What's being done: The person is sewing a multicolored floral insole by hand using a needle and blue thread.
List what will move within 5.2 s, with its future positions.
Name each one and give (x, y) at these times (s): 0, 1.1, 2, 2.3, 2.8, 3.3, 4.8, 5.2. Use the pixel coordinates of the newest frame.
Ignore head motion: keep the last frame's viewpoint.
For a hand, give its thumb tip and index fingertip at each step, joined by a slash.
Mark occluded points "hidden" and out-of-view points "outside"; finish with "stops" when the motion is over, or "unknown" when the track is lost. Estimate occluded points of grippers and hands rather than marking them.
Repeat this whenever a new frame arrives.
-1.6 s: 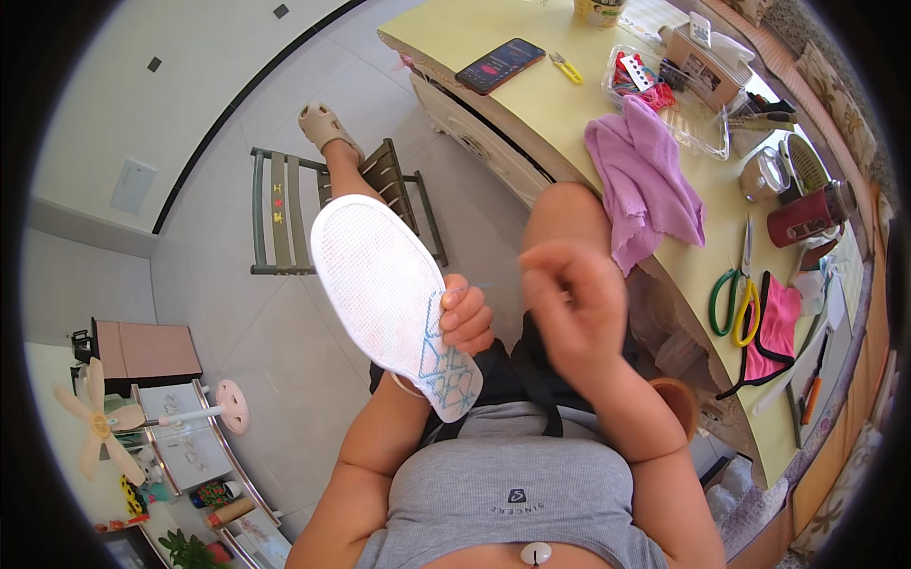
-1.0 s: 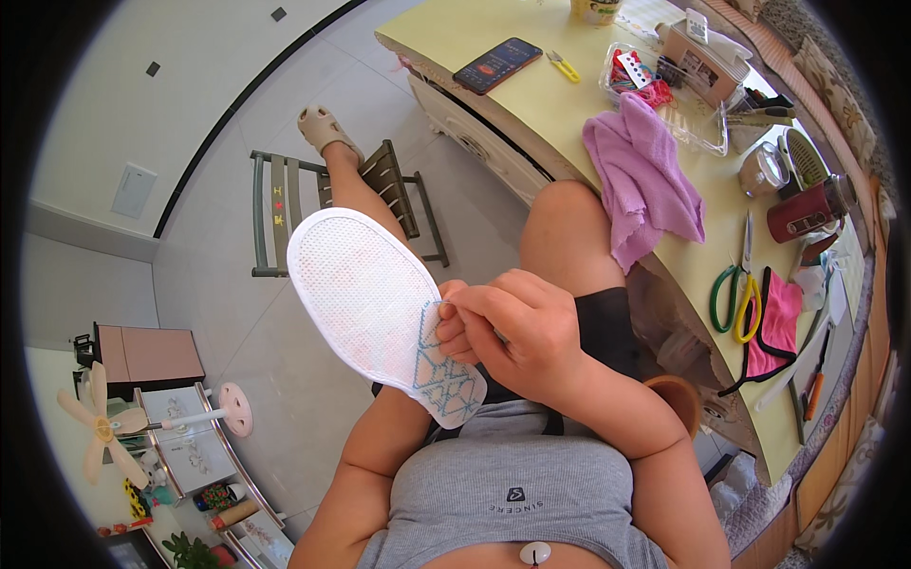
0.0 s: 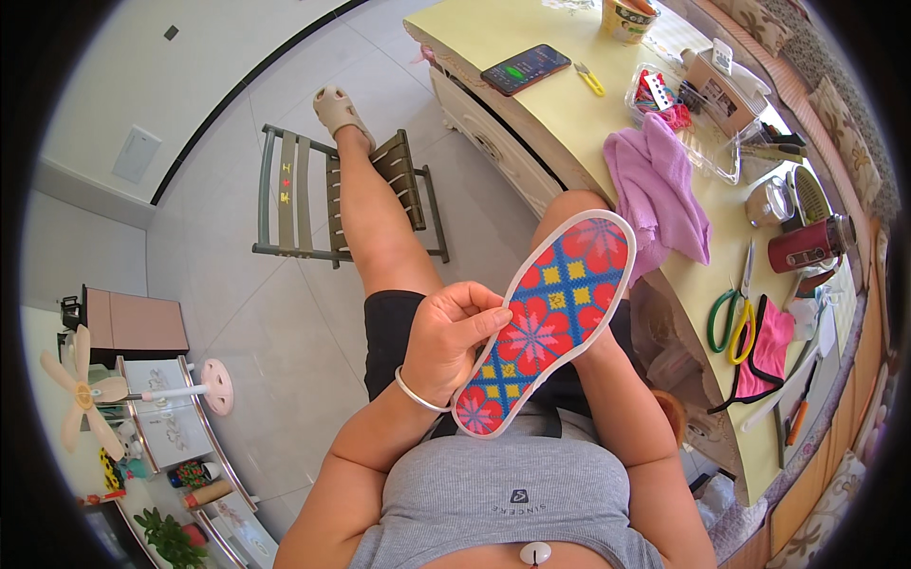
multicolored floral insole: (547, 319) (509, 283) (515, 278) (514, 278) (519, 265) (533, 314) (398, 316) (540, 329)
sewing needle with blue thread: hidden (605, 303) (491, 288) (491, 289) (498, 287) hidden (466, 301) (472, 299)
left hand: (502, 312)/(500, 304) (475, 285)/(468, 287) (476, 294)/(470, 295) (478, 294)/(472, 295) (484, 297)/(472, 295) (480, 299)/(476, 286) (450, 301)/(462, 316) (486, 310)/(489, 306)
right hand: (547, 293)/(536, 267) (687, 265)/(679, 266) (506, 301)/(510, 289) (507, 300)/(511, 292) (505, 302)/(510, 284) (551, 268)/(540, 260) (487, 310)/(489, 303) (531, 303)/(519, 293)

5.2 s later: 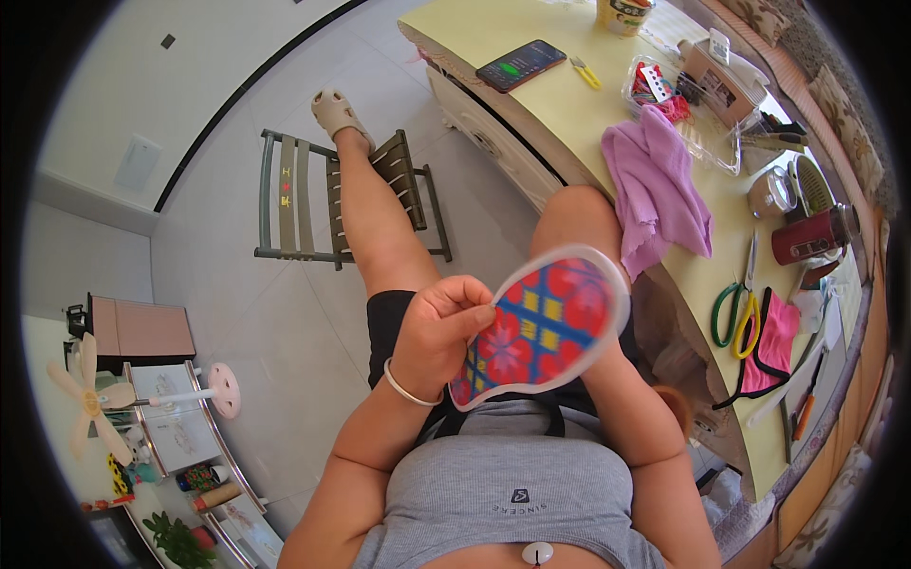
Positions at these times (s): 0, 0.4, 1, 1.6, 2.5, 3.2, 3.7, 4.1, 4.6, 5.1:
multicolored floral insole: (538, 327) (542, 313) (519, 268) (499, 274) (502, 267) (517, 257) (548, 310) (531, 305) (410, 292) (404, 297)
sewing needle with blue thread: (466, 299) (472, 298) (480, 295) (508, 276) (483, 282) hidden hidden hidden (507, 265) (465, 289)
left hand: (483, 309)/(486, 305) (491, 303)/(489, 300) (483, 289)/(478, 289) (465, 277)/(458, 283) (474, 289)/(466, 294) (481, 291)/(471, 290) (490, 303)/(488, 294) (470, 293)/(474, 287) (443, 270)/(456, 294) (446, 276)/(453, 303)
right hand: (528, 301)/(516, 291) (545, 281)/(532, 261) (511, 307)/(510, 301) (533, 281)/(534, 271) (503, 295)/(503, 290) (490, 295)/(494, 270) (532, 276)/(498, 272) (607, 235)/(595, 236) (533, 276)/(532, 266) (488, 297)/(485, 290)

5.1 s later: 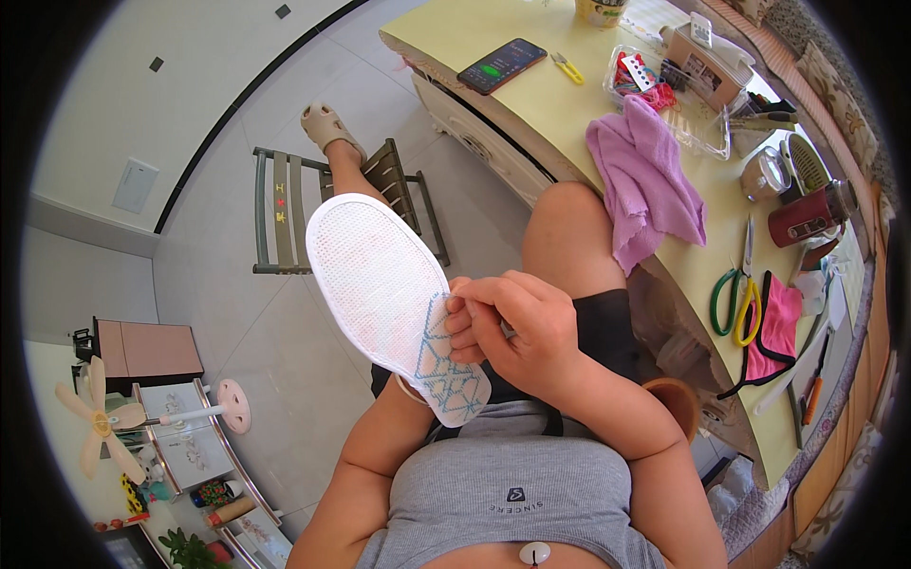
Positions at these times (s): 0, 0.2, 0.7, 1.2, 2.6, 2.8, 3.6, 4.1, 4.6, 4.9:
multicolored floral insole: (394, 304) (396, 305) (404, 303) (529, 314) (486, 279) (481, 276) (491, 276) (494, 271) (505, 266) (529, 297)
sewing needle with blue thread: (450, 294) (450, 295) (454, 293) hidden (554, 288) (684, 247) (473, 287) (478, 291) hidden hidden
left hand: (435, 281)/(443, 308) (437, 282)/(443, 308) (436, 281)/(451, 307) (479, 306)/(477, 306) (451, 284)/(446, 292) (448, 280)/(443, 291) (463, 295)/(457, 301) (474, 298)/(463, 303) (470, 295)/(461, 296) (470, 298)/(472, 293)
right hand: (474, 301)/(470, 294) (475, 300)/(471, 293) (477, 298)/(469, 292) (533, 285)/(519, 265) (621, 263)/(610, 263) (744, 244)/(745, 228) (494, 293)/(493, 288) (498, 299)/(492, 294) (503, 288)/(513, 262) (529, 267)/(515, 257)

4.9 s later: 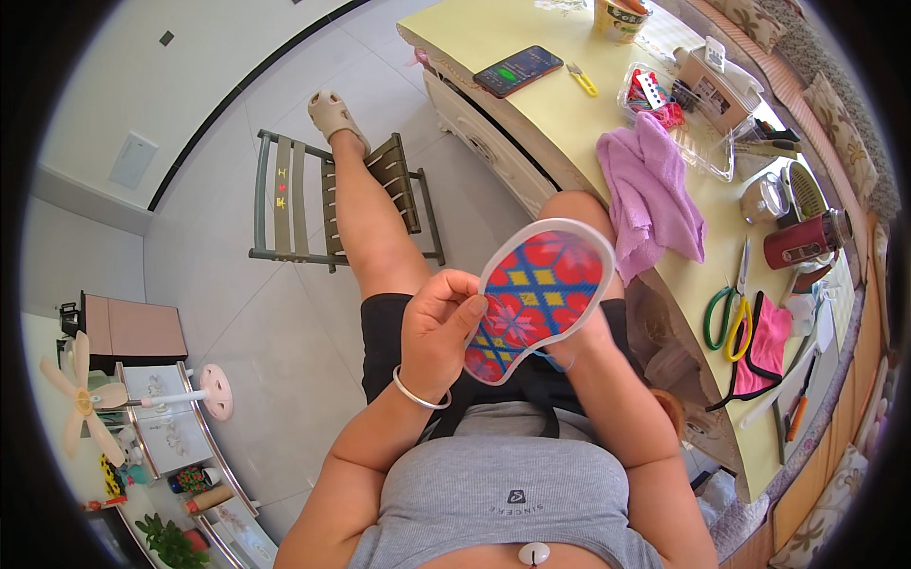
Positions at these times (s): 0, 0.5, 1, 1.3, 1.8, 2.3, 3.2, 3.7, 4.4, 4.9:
multicolored floral insole: (537, 300) (546, 304) (510, 286) (495, 291) (427, 294) (427, 295) (522, 302) (444, 297) (524, 309) (534, 311)
sewing needle with blue thread: hidden hidden (656, 255) (538, 264) (476, 288) (476, 288) (485, 292) (490, 294) hidden hidden
left hand: (479, 297)/(481, 293) (492, 302)/(491, 301) (467, 282)/(465, 286) (469, 283)/(480, 290) (454, 274)/(466, 301) (452, 274)/(464, 301) (486, 289)/(492, 294) (466, 282)/(481, 309) (485, 295)/(486, 298) (496, 301)/(489, 303)
right hand: (537, 270)/(524, 260) (579, 255)/(544, 247) (683, 234)/(680, 227) (554, 266)/(549, 262) (495, 294)/(495, 292) (496, 292)/(495, 289) (516, 288)/(510, 276) (499, 299)/(506, 302) (520, 289)/(514, 273) (534, 282)/(517, 265)

